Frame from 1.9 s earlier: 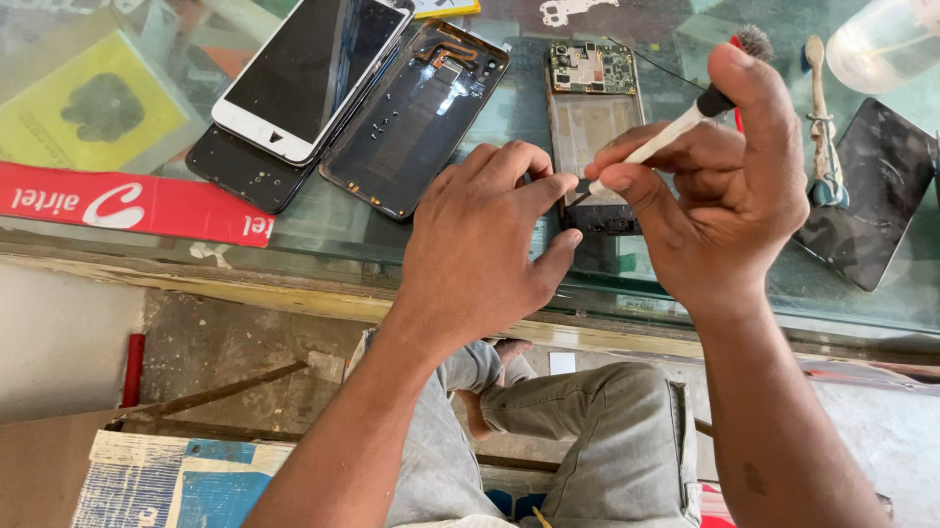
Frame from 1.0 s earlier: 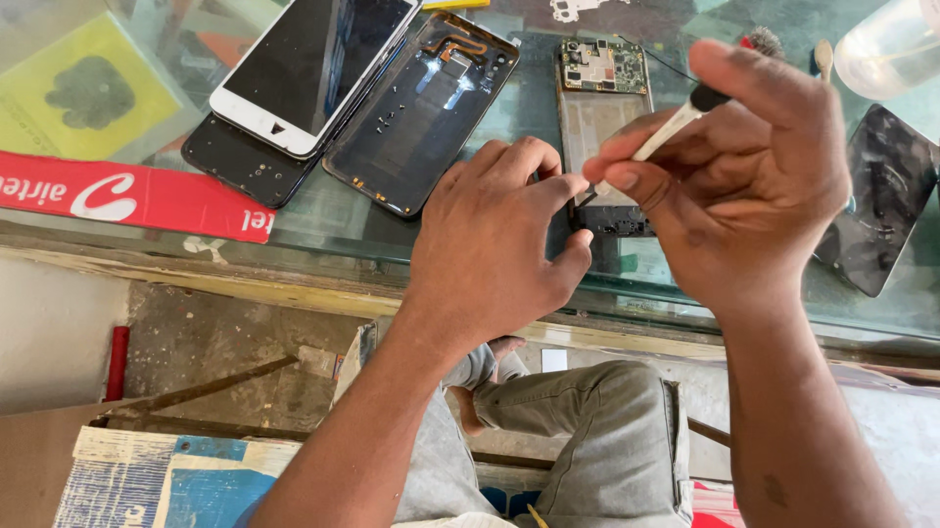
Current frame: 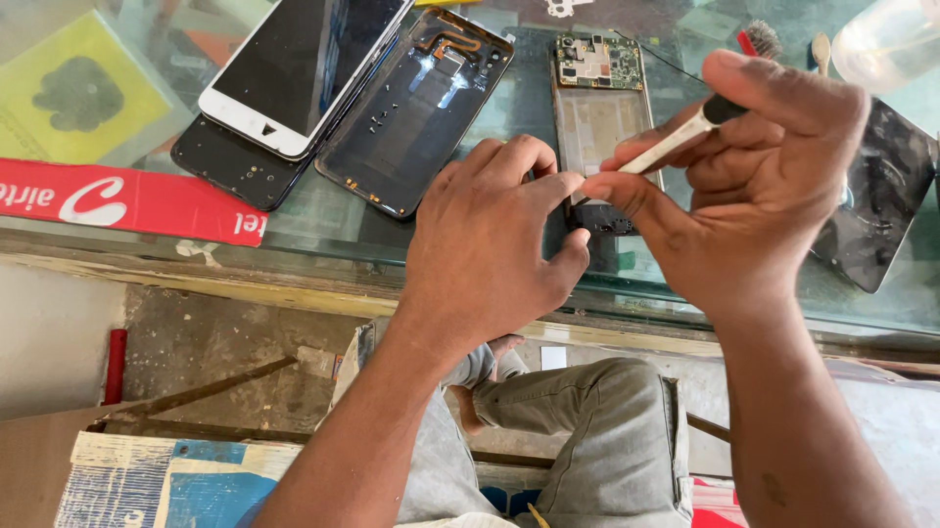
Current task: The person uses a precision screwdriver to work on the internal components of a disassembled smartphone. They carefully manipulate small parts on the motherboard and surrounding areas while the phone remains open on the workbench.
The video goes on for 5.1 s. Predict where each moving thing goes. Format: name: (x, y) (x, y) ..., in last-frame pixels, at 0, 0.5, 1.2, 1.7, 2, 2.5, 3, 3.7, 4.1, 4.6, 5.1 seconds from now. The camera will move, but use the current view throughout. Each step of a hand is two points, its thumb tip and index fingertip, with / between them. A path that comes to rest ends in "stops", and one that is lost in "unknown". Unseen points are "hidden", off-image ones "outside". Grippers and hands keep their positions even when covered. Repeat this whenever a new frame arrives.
white precision screwdriver with black cap: (660, 150) (635, 140) (643, 138) (640, 137) (646, 139) (863, 190) (837, 188) (803, 184) (791, 200) (764, 194) (674, 218)
open phone chassis with exposed motherboard: (605, 132) (605, 124) (604, 133) (596, 138) (600, 144) (643, 173) (640, 173) (646, 199) (637, 173) (634, 189) (630, 205)
left hand: (576, 239)/(570, 195) (579, 239)/(573, 194) (574, 236)/(570, 192) (572, 237)/(567, 193) (567, 238)/(568, 198) (578, 253)/(584, 206) (577, 257)/(578, 228) (633, 227)/(608, 123) (630, 216)/(598, 121) (630, 237)/(601, 158) (600, 219)/(595, 177)
right hand: (604, 181)/(725, 62) (608, 162)/(693, 70) (615, 165)/(705, 71) (608, 152)/(713, 67) (620, 160)/(725, 80) (836, 185)/outside (796, 191)/outside (762, 192)/(899, 142) (763, 203)/(903, 141) (741, 208)/(826, 115) (674, 235)/(686, 130)

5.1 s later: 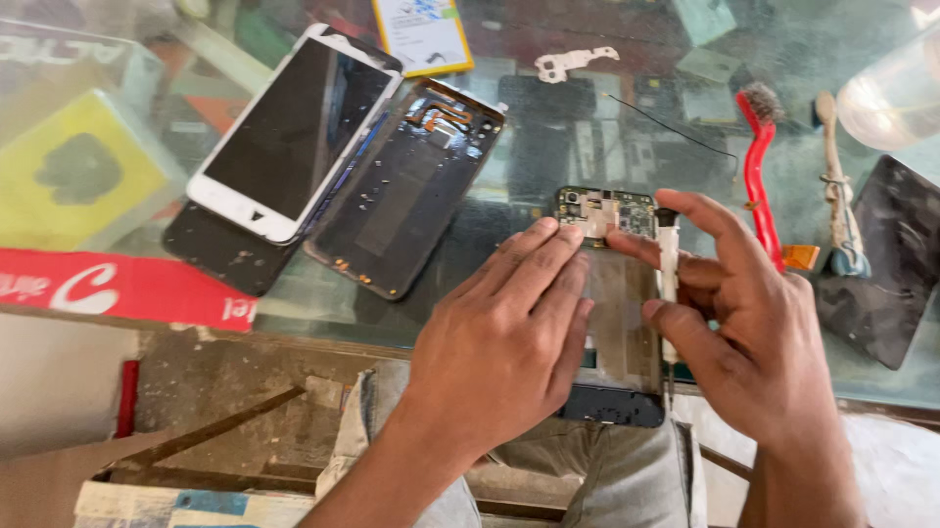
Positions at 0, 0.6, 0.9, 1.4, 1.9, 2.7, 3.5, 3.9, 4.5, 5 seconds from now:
white precision screwdriver with black cap: (668, 293) (667, 277) (667, 277) (660, 281) (662, 280) (759, 195) (749, 208) (748, 213) (757, 203) (760, 203)
left hand: (583, 304)/(577, 257) (309, 174)/(319, 172) (338, 205)/(332, 208) (358, 206)/(336, 203) (601, 259)/(585, 251) (604, 232)/(596, 229) (600, 245)/(559, 211) stops
right hand: (670, 310)/(678, 199) (668, 303)/(673, 189) (666, 299)/(672, 187) (658, 299)/(667, 188) (657, 309)/(667, 187) (743, 185)/(858, 152) (747, 199)/(847, 176) (738, 205)/(849, 171) (716, 212)/(882, 154) (714, 214)/(882, 152)

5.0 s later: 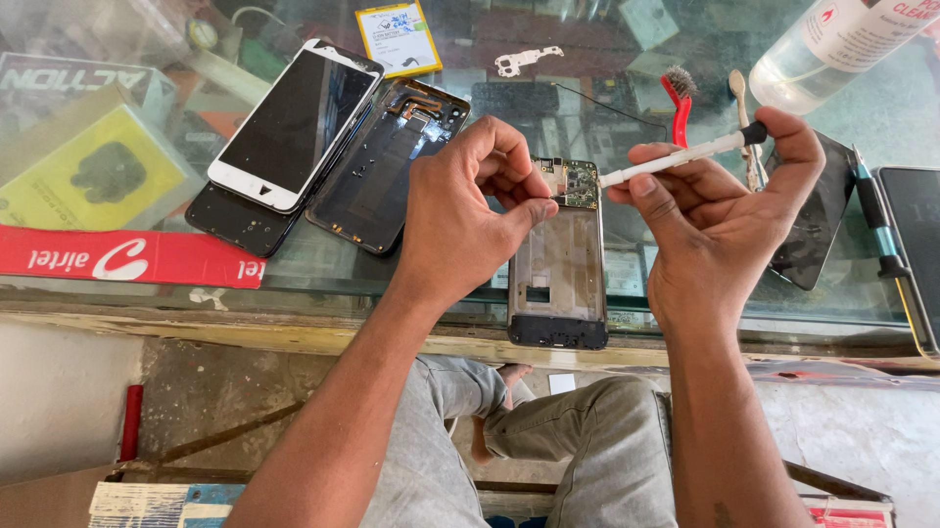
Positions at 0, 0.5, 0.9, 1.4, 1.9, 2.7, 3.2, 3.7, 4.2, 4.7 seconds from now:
white precision screwdriver with black cap: (674, 158) (673, 158) (676, 158) (675, 158) (657, 171) (650, 174) (662, 173) (679, 147) (623, 119) (619, 122)
left hand: (551, 200)/(524, 174) (552, 198)/(524, 173) (554, 200)/(525, 173) (513, 172)/(513, 155) (523, 190)/(528, 173) (521, 188)/(528, 174) (522, 189)/(527, 174) (519, 221)/(524, 192) (524, 228)/(518, 193) (527, 227)/(521, 194)
right hand: (639, 169)/(756, 111) (640, 169)/(756, 111) (644, 169)/(756, 118) (643, 168)/(751, 125) (620, 185)/(728, 139) (614, 185)/(716, 148) (627, 181)/(740, 140) (651, 155)/(754, 124) (604, 123)/(690, 75) (606, 122)/(680, 86)

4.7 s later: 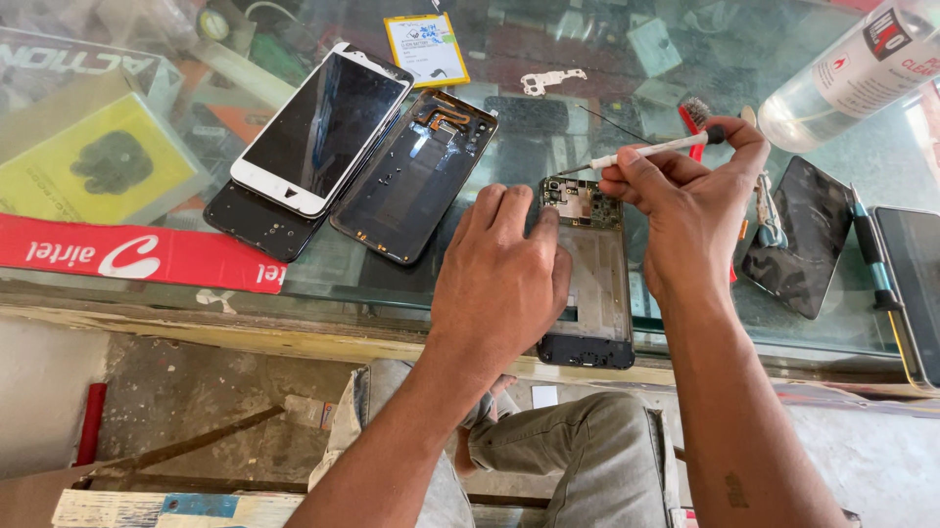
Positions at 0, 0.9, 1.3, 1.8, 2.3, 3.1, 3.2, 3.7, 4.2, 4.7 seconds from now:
right hand: (632, 150)/(703, 121) (628, 152)/(710, 116) (624, 152)/(707, 117) (626, 148)/(708, 119) (629, 149)/(712, 120) (615, 166)/(712, 142) stops

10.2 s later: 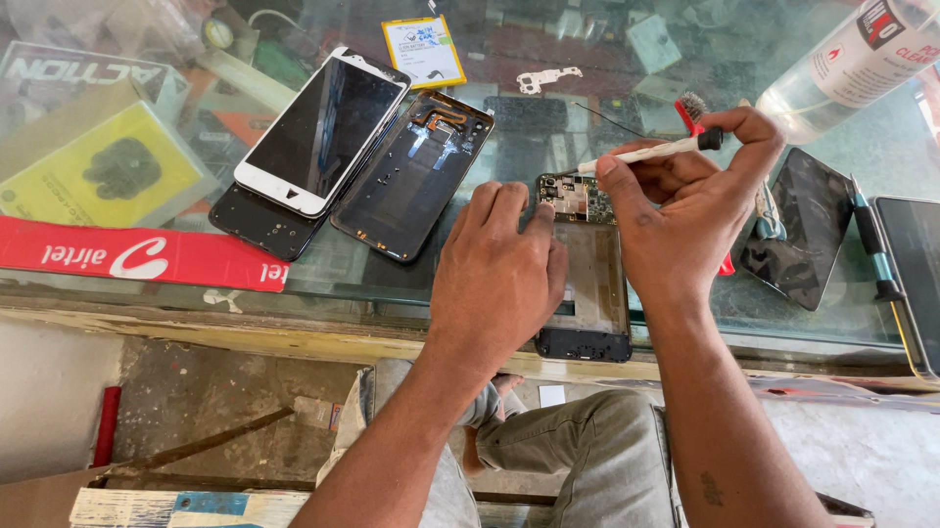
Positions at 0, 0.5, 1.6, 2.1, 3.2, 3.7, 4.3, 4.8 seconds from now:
white precision screwdriver with black cap: (640, 155) (639, 157) (638, 156) (640, 155) (603, 110) (612, 119) stops
right hand: (611, 161)/(704, 133) (609, 162)/(702, 134) (610, 164)/(701, 139) (611, 162)/(701, 138) (621, 96)/(668, 46) (627, 101)/(677, 72) stops

